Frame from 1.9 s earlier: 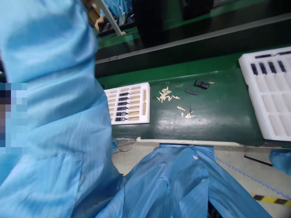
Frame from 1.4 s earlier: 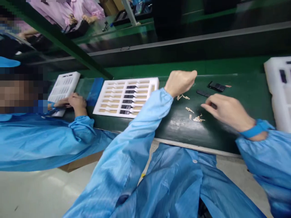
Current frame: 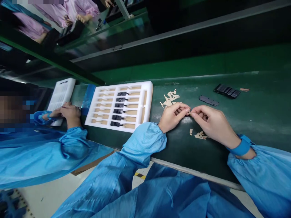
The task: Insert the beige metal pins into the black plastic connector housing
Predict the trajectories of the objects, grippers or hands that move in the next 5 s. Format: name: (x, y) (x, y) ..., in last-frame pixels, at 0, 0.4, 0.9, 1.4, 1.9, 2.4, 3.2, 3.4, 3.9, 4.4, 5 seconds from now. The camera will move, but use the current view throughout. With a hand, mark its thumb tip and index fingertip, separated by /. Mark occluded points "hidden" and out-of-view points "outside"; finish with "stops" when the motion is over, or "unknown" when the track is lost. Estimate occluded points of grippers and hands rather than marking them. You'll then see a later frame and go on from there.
small black and gold flexible contact strip: (190, 113) (193, 110) (190, 112) (193, 110) (192, 114) (191, 114) (191, 114) (192, 115) (177, 98) (192, 113) (218, 88)
left hand: (190, 110)/(189, 108) (191, 114)/(192, 113) (190, 115)/(187, 117) (174, 102)/(172, 99) (191, 115)/(188, 115) (190, 117)/(189, 116) (189, 116)/(189, 114) (190, 116)/(189, 115) (176, 100)/(173, 100) (188, 114)/(186, 110) (195, 128)/(198, 122)
right hand: (193, 114)/(192, 116) (195, 113)/(194, 114) (194, 115)/(192, 117) (198, 113)/(197, 114) (198, 116)/(195, 116) (195, 116)/(193, 118) (195, 115)/(193, 117) (196, 115)/(195, 118) (196, 115)/(198, 117) (197, 112)/(197, 120) (217, 99)/(219, 90)

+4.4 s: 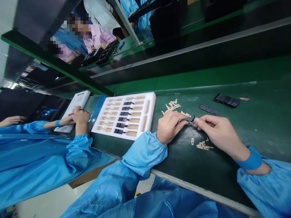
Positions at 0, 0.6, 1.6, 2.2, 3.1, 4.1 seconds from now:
flat black plastic housing: (210, 110) (210, 110) (189, 125) (193, 120) stops
small black and gold flexible contact strip: (191, 121) (217, 97) (195, 106) (198, 118) stops
left hand: (188, 122)/(186, 118) (196, 137)/(200, 131) (191, 123)/(192, 119) (196, 125)/(192, 124) (198, 127)/(195, 123) (198, 127)/(196, 123)
right hand: (197, 119)/(197, 128) (217, 107)/(218, 98) (197, 121)/(199, 108) (197, 120)/(199, 120) stops

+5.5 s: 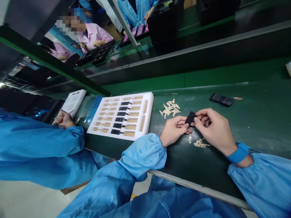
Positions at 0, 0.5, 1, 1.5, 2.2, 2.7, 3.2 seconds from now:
left hand: (195, 125)/(191, 121) (198, 128)/(191, 127) (200, 129)/(191, 128) (193, 127)/(191, 125) (192, 123)/(188, 123) (193, 124)/(189, 123) (190, 124)/(191, 126)
right hand: (198, 119)/(197, 117) (196, 121)/(199, 124) (196, 121)/(199, 124) (195, 121)/(198, 123) (199, 116)/(202, 114) (194, 118)/(198, 120) (194, 119)/(195, 120)

